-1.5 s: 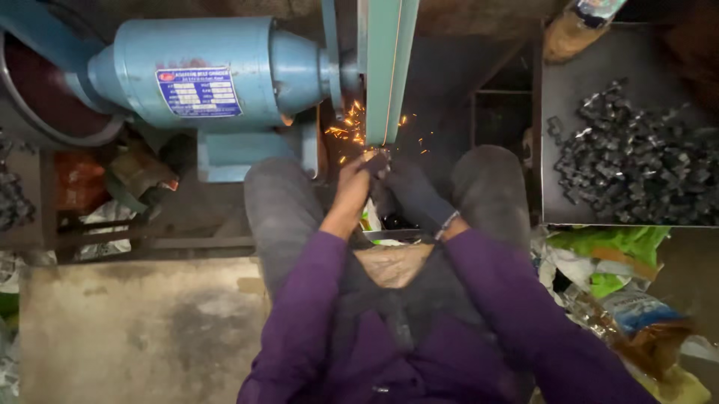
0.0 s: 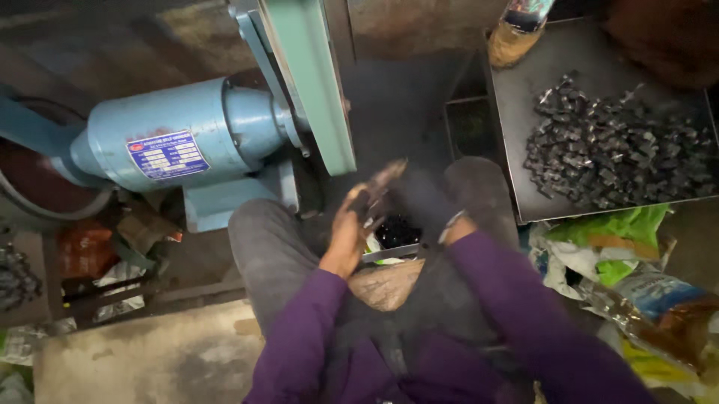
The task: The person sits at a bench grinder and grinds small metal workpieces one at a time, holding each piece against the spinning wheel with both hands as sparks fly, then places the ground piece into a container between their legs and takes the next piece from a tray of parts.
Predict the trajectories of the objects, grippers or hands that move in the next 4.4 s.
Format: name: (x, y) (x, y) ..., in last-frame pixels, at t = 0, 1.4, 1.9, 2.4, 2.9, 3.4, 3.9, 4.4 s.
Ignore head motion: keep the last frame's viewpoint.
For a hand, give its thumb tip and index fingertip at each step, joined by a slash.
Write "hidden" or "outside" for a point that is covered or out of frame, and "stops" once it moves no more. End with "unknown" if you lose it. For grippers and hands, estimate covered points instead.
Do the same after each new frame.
small dark metal workpiece: (395, 172) (354, 199) (348, 179) (345, 194) (356, 172) (352, 182) (352, 192) hidden
left hand: (362, 210)/(368, 189) (345, 197)/(354, 193) (340, 192)/(352, 176) (338, 209)/(341, 186) (354, 191)/(357, 172) (343, 196)/(348, 185) (341, 199)/(348, 183) (366, 203)/(369, 188)
right hand: (387, 190)/(386, 179) (352, 213)/(350, 209) (352, 177)/(348, 183) (347, 208)/(342, 198) (367, 171)/(360, 177) (351, 193)/(353, 198) (352, 191)/(353, 185) (372, 193)/(372, 199)

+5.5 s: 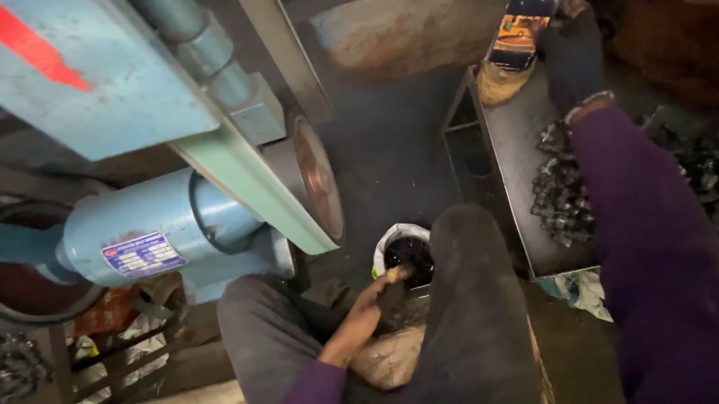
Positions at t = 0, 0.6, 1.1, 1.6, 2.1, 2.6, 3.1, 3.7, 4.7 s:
small dark metal workpiece: hidden hidden (383, 266) (331, 279) (351, 249) (339, 260) (349, 268) (352, 262) (365, 244)
left hand: (397, 294)/(404, 276) (391, 330)/(407, 291) (355, 273)/(360, 258) (335, 294)/(325, 272) (350, 280)/(352, 253) (331, 267)/(344, 258) (342, 271)/(352, 259) (350, 281)/(347, 258) (351, 271)/(358, 250)
right hand: (540, 36)/(554, 5) (564, 110)/(591, 83) (381, 269)/(381, 256) (346, 304)/(342, 312) (347, 270)/(344, 272) (346, 267)/(340, 275) (349, 301)/(345, 278) (359, 286)/(358, 273) (370, 232)/(364, 238)

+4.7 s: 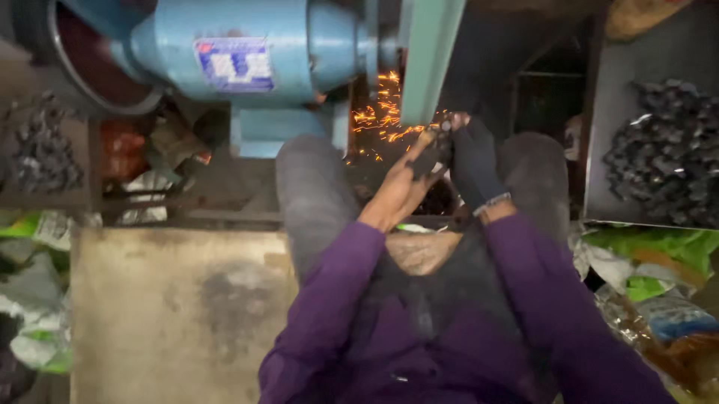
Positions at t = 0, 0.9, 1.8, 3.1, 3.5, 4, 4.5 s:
small dark metal workpiece: hidden (428, 158) (420, 143) (423, 135) (413, 138) (419, 154) hidden
left hand: (421, 153)/(433, 136) (404, 174)/(411, 143) (411, 152)/(418, 140) (416, 161)/(421, 134) (408, 151)/(416, 141) (402, 154)/(411, 141) (444, 222)/(466, 210)
right hand: (457, 117)/(445, 124) (438, 164)/(434, 161) (420, 157)/(418, 151) (434, 145)/(429, 147) (416, 153)/(416, 154) (427, 149)/(423, 139) (560, 118)/(572, 108)

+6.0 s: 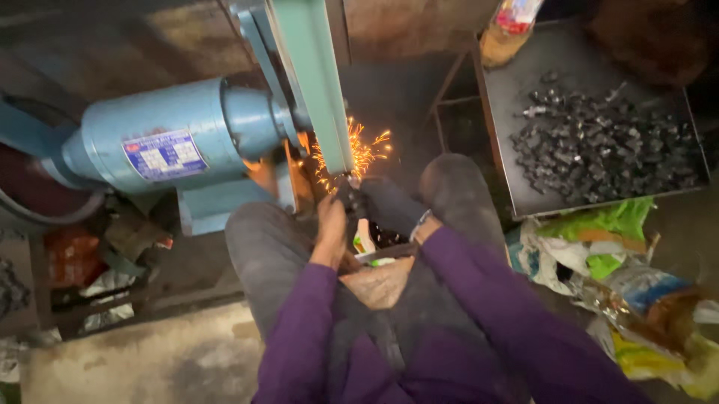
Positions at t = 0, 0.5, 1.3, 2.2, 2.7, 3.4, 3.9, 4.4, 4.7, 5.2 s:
small dark metal workpiece: (346, 183) (356, 189) (354, 178) (361, 178) (359, 181) (353, 193) hidden hidden hidden hidden
small dark metal workpiece: hidden hidden hidden hidden hidden hidden hidden (398, 172) (350, 206) (347, 183)
left hand: (343, 204)/(352, 189) (348, 193)/(358, 181) (349, 193)/(359, 180) (355, 201)/(357, 179) (354, 202)/(357, 182) (347, 199)/(350, 183) (400, 263)/(426, 239) (369, 218)/(374, 194) (343, 219)/(344, 195) (347, 199)/(354, 190)
right hand: (352, 181)/(347, 191) (362, 195)/(359, 202) (364, 184)/(359, 190) (366, 178)/(360, 182) (364, 202)/(362, 199) (358, 190)/(357, 182) (471, 132)/(482, 113) (407, 165)/(405, 161) (366, 213)/(364, 223) (355, 186)/(349, 193)

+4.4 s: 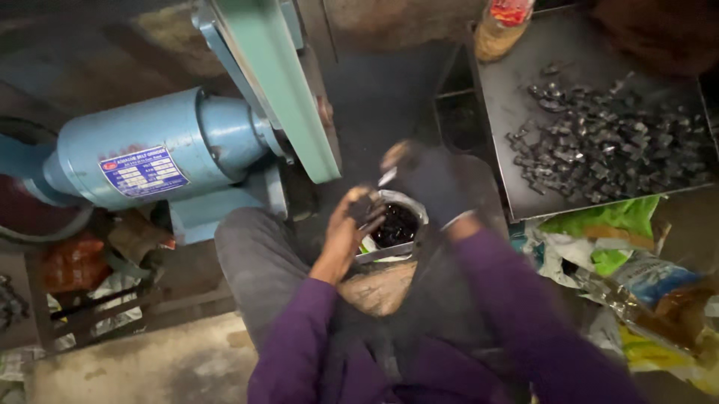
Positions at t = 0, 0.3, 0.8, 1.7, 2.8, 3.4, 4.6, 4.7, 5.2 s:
small dark metal workpiece: (388, 176) (341, 212) (338, 187) (343, 186) (344, 183) (353, 200) hidden hidden hidden
left hand: (362, 221)/(367, 196) (335, 224)/(336, 199) (339, 203)/(346, 193) (338, 188)/(351, 179) (343, 205)/(346, 188) (337, 203)/(343, 190) (372, 235)/(384, 204) (363, 219)/(371, 194) (342, 211)/(345, 193)
right hand: (397, 168)/(395, 165) (357, 220)/(354, 229) (345, 191)/(340, 197) (347, 187)/(341, 191) (346, 202)/(347, 208) (347, 203)/(349, 194) (477, 110)/(481, 99) (414, 167)/(415, 157) (353, 223)/(348, 230)

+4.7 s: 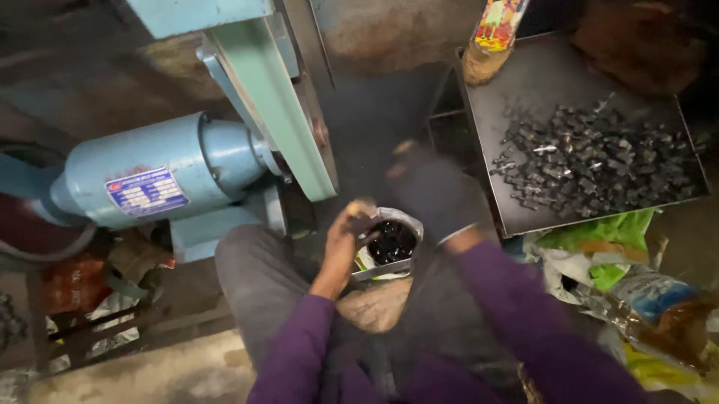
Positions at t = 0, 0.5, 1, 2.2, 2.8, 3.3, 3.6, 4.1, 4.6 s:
small dark metal workpiece: hidden (343, 226) (343, 199) (340, 223) (346, 204) (339, 205) (346, 193) hidden hidden
left hand: (357, 235)/(364, 211) (336, 227)/(338, 209) (342, 221)/(350, 208) (335, 219)/(338, 206) (341, 227)/(342, 200) (336, 210)/(346, 208) (340, 218)/(342, 195) (394, 293)/(420, 267) (353, 238)/(357, 209)
right hand: (404, 184)/(404, 174) (345, 239)/(341, 246) (344, 203)/(340, 210) (344, 224)/(339, 222) (348, 221)/(347, 219) (340, 223)/(341, 229) (351, 192)/(348, 193) (488, 138)/(493, 121) (380, 193)/(380, 188)

